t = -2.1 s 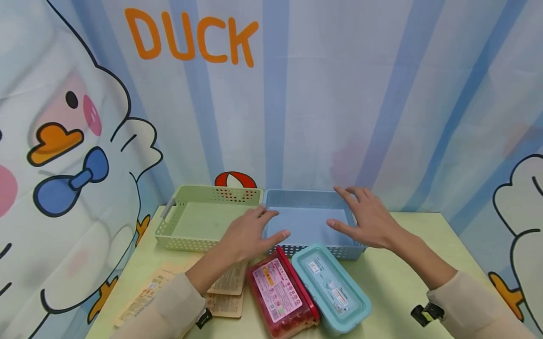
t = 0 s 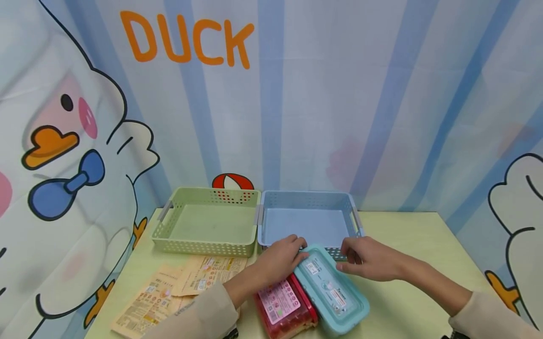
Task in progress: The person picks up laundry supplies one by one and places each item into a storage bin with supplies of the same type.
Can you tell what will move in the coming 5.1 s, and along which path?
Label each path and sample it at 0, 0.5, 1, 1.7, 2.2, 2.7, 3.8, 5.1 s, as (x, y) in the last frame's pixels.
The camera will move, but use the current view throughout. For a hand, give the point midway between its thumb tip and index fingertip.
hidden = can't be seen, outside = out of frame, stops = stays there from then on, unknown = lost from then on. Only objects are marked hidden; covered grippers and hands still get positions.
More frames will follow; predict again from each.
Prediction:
light blue laundry pod box: (330, 288) (330, 288) (330, 288) (330, 288) (330, 288) (330, 288) (331, 280) (325, 255)
left hand: (305, 245) (305, 242) (305, 243) (306, 243) (306, 243) (306, 244) (307, 236) (289, 225)
right hand: (334, 255) (336, 267) (337, 269) (336, 267) (336, 271) (347, 285) (350, 280) (349, 255)

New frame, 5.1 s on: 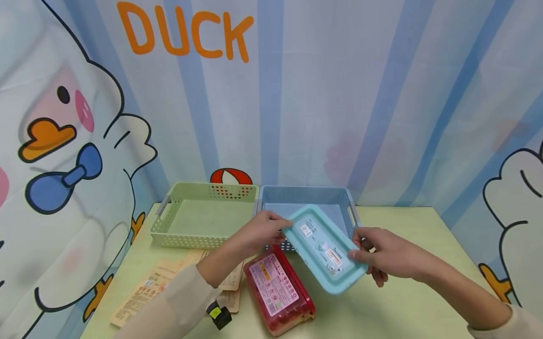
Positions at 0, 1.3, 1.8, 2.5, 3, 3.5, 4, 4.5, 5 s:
light blue laundry pod box: (323, 249) (320, 226) (317, 212) (310, 198) (311, 194) (313, 190) (317, 191) (321, 192) (324, 195)
left hand: (288, 220) (283, 207) (282, 192) (281, 181) (284, 177) (287, 174) (292, 176) (297, 178) (301, 183)
right hand: (346, 248) (341, 229) (339, 220) (329, 206) (331, 200) (331, 199) (332, 202) (335, 203) (338, 206)

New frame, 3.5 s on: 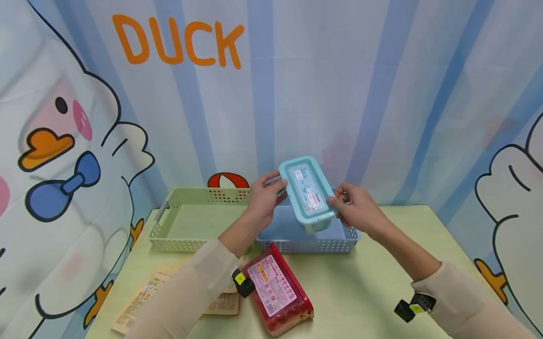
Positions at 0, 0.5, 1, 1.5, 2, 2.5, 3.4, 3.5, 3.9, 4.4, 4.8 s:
light blue laundry pod box: (308, 191) (312, 192) (316, 192) (320, 195) (323, 196) (324, 200) (324, 210) stops
left hand: (283, 176) (288, 178) (292, 180) (297, 184) (300, 186) (302, 190) (302, 200) (303, 201) (303, 204) (307, 209) (308, 209)
right hand: (326, 199) (327, 202) (330, 203) (334, 206) (336, 206) (337, 210) (335, 217) (335, 218) (335, 221) stops

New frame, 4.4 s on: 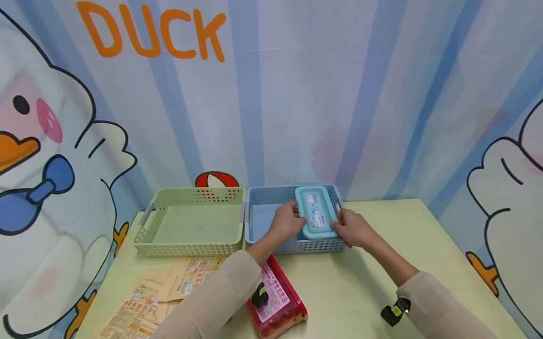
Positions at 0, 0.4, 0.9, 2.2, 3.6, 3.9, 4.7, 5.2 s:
left hand: (299, 207) (300, 207) (300, 207) (299, 207) (294, 213) (289, 212) (279, 218) (274, 225)
right hand: (328, 221) (329, 221) (328, 221) (328, 220) (327, 210) (323, 207) (319, 211) (318, 215)

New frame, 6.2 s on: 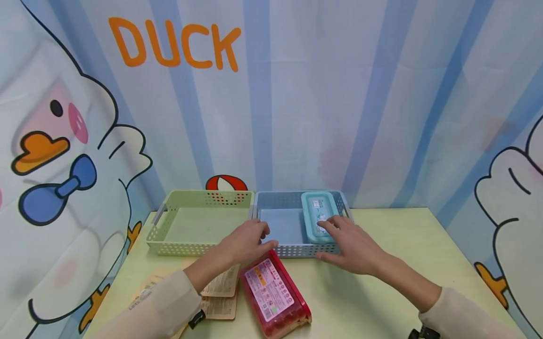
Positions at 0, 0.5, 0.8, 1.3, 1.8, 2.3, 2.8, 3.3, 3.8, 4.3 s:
right hand: (313, 234) (311, 240) (309, 245) (309, 255) (308, 266) (304, 273) (302, 284) (299, 289) (299, 296) (300, 301)

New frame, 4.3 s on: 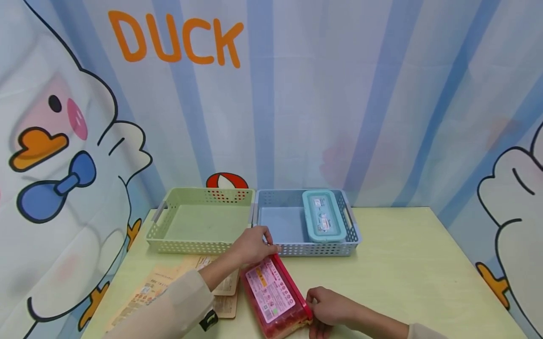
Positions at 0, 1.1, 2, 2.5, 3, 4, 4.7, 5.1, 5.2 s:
red laundry pod box: (277, 294) (272, 296) (270, 297) (276, 292) (278, 293) (278, 293) (281, 292) (284, 288) (284, 286)
left hand: (274, 242) (269, 248) (264, 250) (262, 244) (265, 243) (264, 251) (260, 251) (262, 246) (261, 243)
right hand: (301, 300) (302, 305) (299, 305) (303, 297) (303, 291) (298, 283) (297, 283) (301, 280) (301, 278)

